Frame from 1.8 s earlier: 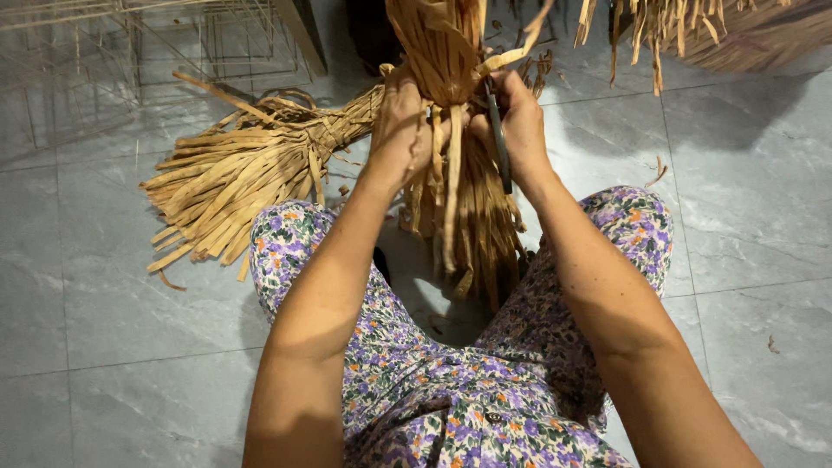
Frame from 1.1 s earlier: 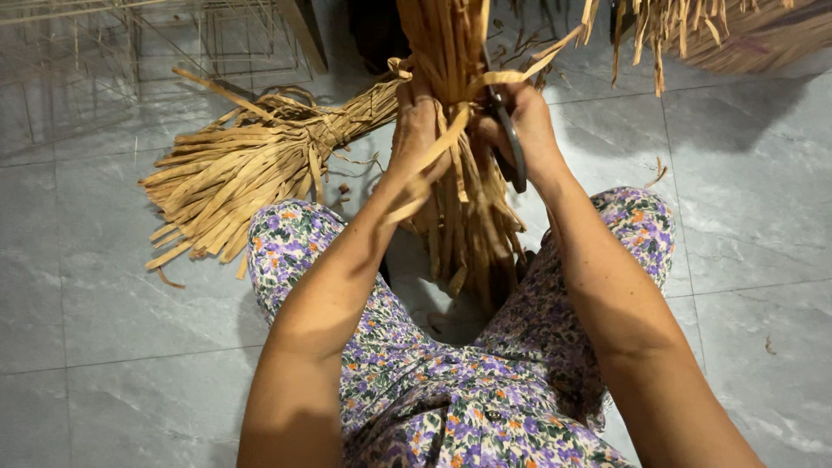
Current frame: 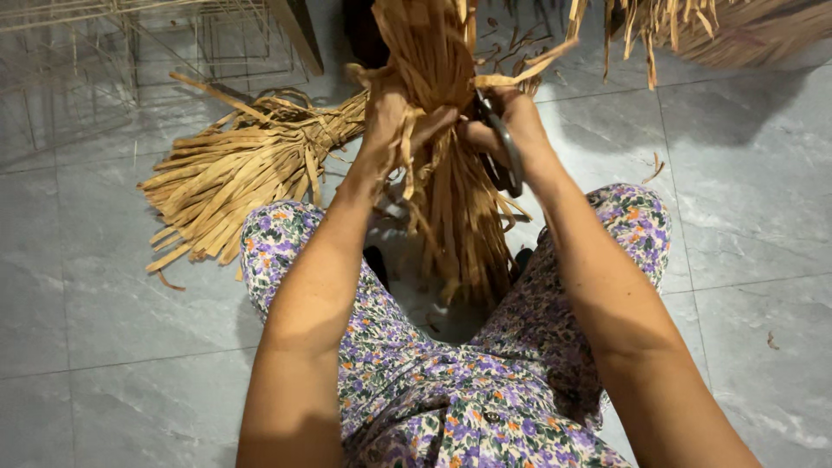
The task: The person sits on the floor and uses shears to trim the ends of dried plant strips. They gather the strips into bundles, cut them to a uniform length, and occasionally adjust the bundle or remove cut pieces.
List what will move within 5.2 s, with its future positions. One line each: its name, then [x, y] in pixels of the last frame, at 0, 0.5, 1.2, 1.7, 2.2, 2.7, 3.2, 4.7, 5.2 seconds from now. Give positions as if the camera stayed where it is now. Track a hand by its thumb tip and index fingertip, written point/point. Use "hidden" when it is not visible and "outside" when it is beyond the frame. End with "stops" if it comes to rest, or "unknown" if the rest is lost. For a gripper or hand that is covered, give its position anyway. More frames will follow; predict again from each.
black metal shears: [494, 130] [487, 122] [485, 133] [487, 137] [487, 143] [508, 113] [490, 117] [491, 231] [491, 231]
large bundle of dried plant strips: [445, 130] [435, 129] [427, 129] [421, 131] [417, 129] [411, 125] [404, 119] [405, 109] [413, 111]
single long dried tie strip: hidden hidden [443, 129] [442, 130] [444, 126] [455, 104] [453, 120] [441, 103] [440, 120]
left hand: [443, 105]/[434, 106] [450, 104]/[450, 107] [448, 108]/[453, 106] [442, 109]/[446, 104] [433, 102]/[438, 97] [427, 96]/[415, 90] [413, 87]/[408, 83] [426, 76]/[409, 59] [434, 83]/[406, 45]
right hand: [466, 129]/[463, 105] [461, 127]/[463, 108] [459, 137]/[459, 118] [459, 139]/[464, 127] [463, 144]/[464, 132] [485, 116]/[502, 91] [494, 140]/[501, 114] [463, 131]/[467, 121] [461, 156]/[456, 153]

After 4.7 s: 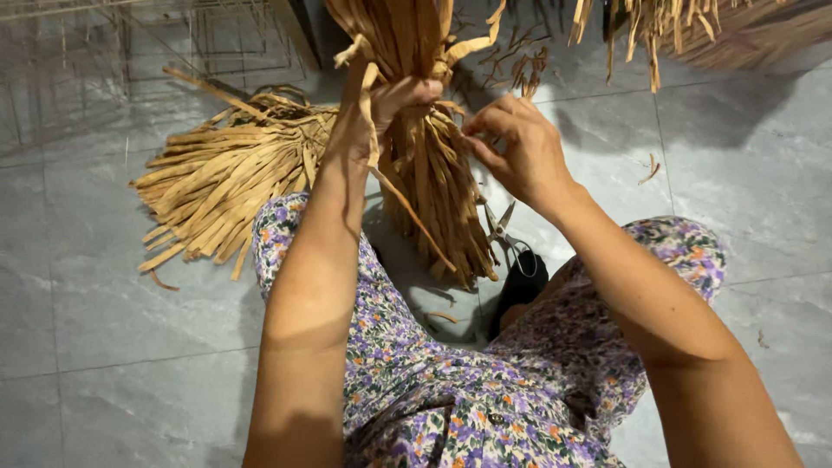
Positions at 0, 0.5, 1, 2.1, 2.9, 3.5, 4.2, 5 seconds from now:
large bundle of dried plant strips: [413, 114] [421, 116] [419, 116] [425, 109] [370, 90] [266, 82] [312, 118] [399, 165]
single long dried tie strip: [449, 109] [449, 126] [438, 140] [461, 108] [454, 151] [712, 97] [694, 105] [521, 136]
left hand: [436, 83]/[418, 64] [444, 89]/[415, 50] [441, 84]/[421, 58] [455, 75]/[437, 56] [365, 42]/[360, 51] [250, 35]/[212, 12] [347, 129]/[337, 112] [513, 185]/[509, 178]
right hand: [470, 137]/[474, 128] [467, 162]/[462, 159] [455, 183]/[447, 183] [467, 122]/[473, 97] [453, 238]/[459, 240] [703, 81]/[691, 106] [690, 94]/[687, 114] [505, 144]/[502, 140]

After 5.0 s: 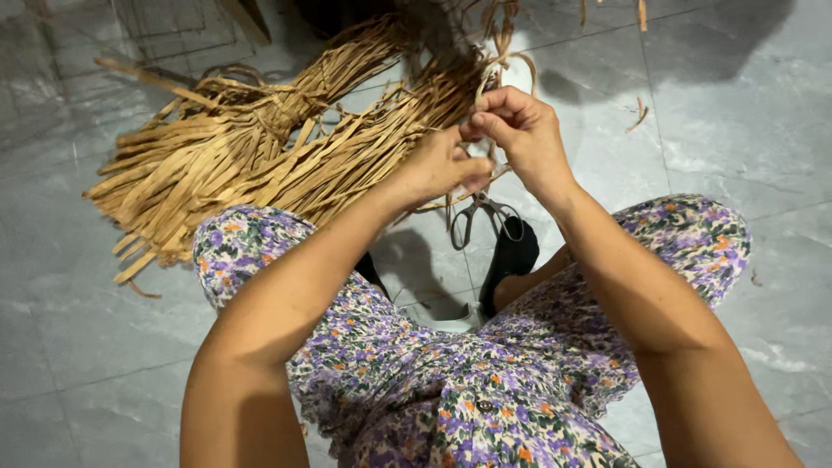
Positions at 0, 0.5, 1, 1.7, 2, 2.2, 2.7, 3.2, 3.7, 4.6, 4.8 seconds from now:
black metal shears: [482, 211] [482, 211] [482, 211] [482, 211] [482, 211] [482, 211] [473, 192] [471, 174] [463, 129] [479, 163] [483, 179]
single long dried tie strip: [491, 110] [657, 110] [636, 109] [690, 123] [626, 174] [598, 179] [617, 154] stops
left hand: [492, 161]/[489, 153] [481, 200]/[480, 209] [415, 155]/[423, 167] [405, 133]/[392, 106] [404, 134]/[388, 106] [391, 128]/[374, 101] [318, 165]/[303, 156] [358, 239]/[339, 174] [344, 224]/[342, 175] [345, 177]/[342, 166] [356, 167]/[341, 153]
right hand: [479, 118]/[476, 114] [610, 65]/[593, 71] [771, 71]/[752, 63] [715, 120]/[707, 119] [667, 187]/[665, 186] [600, 211]/[600, 210] [496, 205]/[512, 182] [479, 212]/[496, 179] [456, 218]/[488, 180] [470, 204]/[492, 187] [478, 190]/[481, 196]

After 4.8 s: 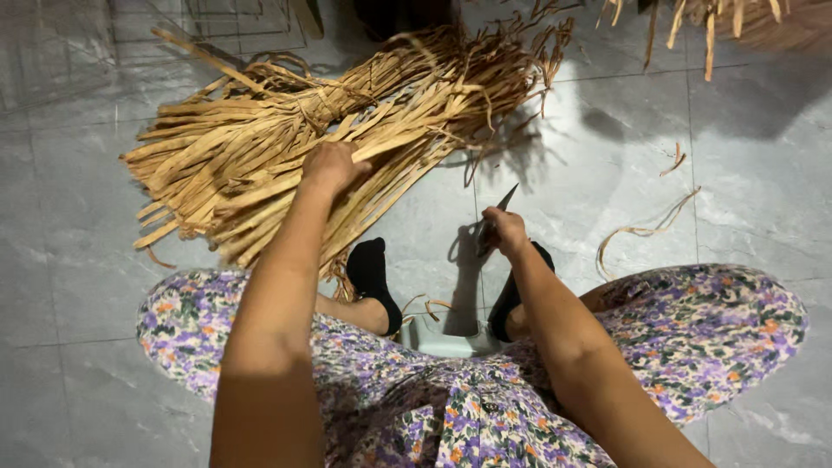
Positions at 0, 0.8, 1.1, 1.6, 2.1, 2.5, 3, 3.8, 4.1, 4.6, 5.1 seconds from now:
black metal shears: [495, 218] [448, 188] [519, 170] [609, 144] [645, 142] [602, 171] [625, 195] [562, 235] [616, 237] [621, 197] [751, 225]
small bunch of dried plant strips: [358, 147] [321, 58] [346, 54] [344, 26] [346, 34] [316, 34] [299, 31] [318, 38] [316, 35] [348, 44] [340, 33]
left hand: [368, 171]/[355, 154] outside outside outside outside outside outside [296, 9]/outside [291, 8]/outside [336, 15]/outside [315, 2]/outside
right hand: [487, 210]/[488, 216] [506, 133]/[483, 139] [557, 102]/[525, 112] [599, 104]/[563, 91] [600, 109]/[564, 98] [520, 155]/[533, 107] [534, 164]/[531, 137] [487, 192]/[517, 144] [513, 181]/[527, 151] [521, 155]/[533, 116] [570, 150]/[580, 123]

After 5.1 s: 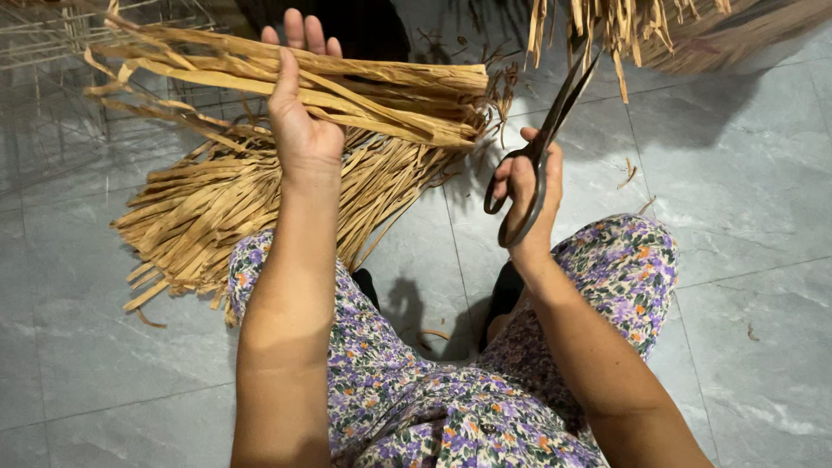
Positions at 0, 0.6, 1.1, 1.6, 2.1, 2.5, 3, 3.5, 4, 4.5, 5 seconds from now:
black metal shears: [539, 149] [499, 170] [472, 183] [472, 180] [473, 174] [540, 147] [470, 165] [440, 253] [447, 283] [505, 193] [512, 170]
small bunch of dried plant strips: [306, 78] [301, 80] [315, 88] [313, 90] [311, 92] [310, 90] [357, 74] [335, 99] [334, 131] [367, 136] [398, 146]
left hand: [280, 54]/[270, 27] [274, 56]/[267, 39] [290, 60]/[288, 44] [292, 64]/[287, 51] [292, 65]/[285, 51] [312, 70]/[304, 58] [419, 115]/[418, 101] [330, 64]/[344, 64] [321, 54]/[342, 50] [393, 92]/[399, 106] [441, 138]/[439, 138]
right hand: [516, 158]/[522, 135] [469, 196]/[484, 158] [441, 205]/[468, 158] [444, 201]/[468, 160] [447, 195]/[465, 158] [517, 155]/[521, 133] [448, 194]/[478, 144] [425, 257]/[431, 230] [431, 297]/[435, 273] [478, 207]/[486, 174] [485, 190]/[494, 157]

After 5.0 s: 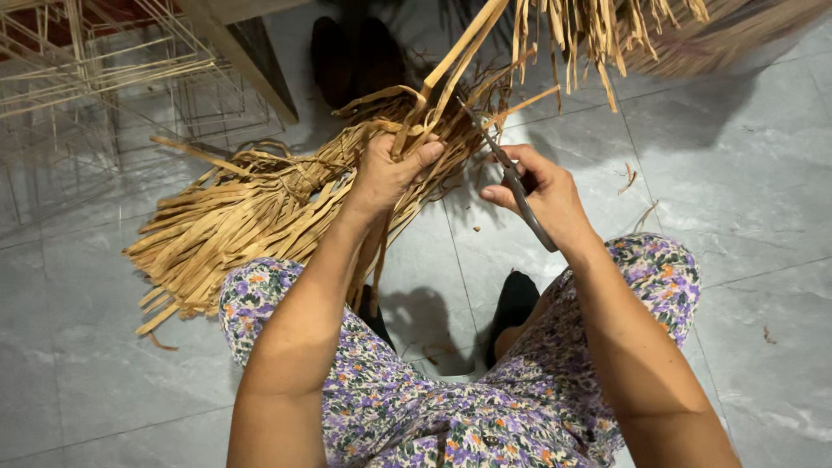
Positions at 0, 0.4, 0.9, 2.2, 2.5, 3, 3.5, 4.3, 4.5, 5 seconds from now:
black metal shears: [510, 175] [535, 167] [571, 154] [468, 185] [478, 164] [613, 139] [638, 143] [600, 155] [548, 171] [493, 198]
small bunch of dried plant strips: [397, 156] [398, 152] [400, 171] [373, 224] [381, 224] [429, 198] [394, 163] [341, 144] stops
left hand: [438, 147]/[437, 146] [432, 139]/[430, 148] [417, 154]/[396, 193] [456, 227]/[437, 226] [453, 227]/[439, 226] [447, 206]/[446, 212] [410, 162]/[420, 176] [353, 125]/[361, 135] [348, 120]/[352, 136] [351, 121]/[361, 135]
right hand: [484, 196]/[492, 163] [506, 185]/[513, 166] [544, 166]/[553, 141] [456, 213]/[472, 170] [469, 189]/[481, 157] [568, 143]/[592, 113] [590, 138]/[618, 115] [577, 147]/[581, 134] [534, 176]/[531, 164] [484, 200]/[471, 191]

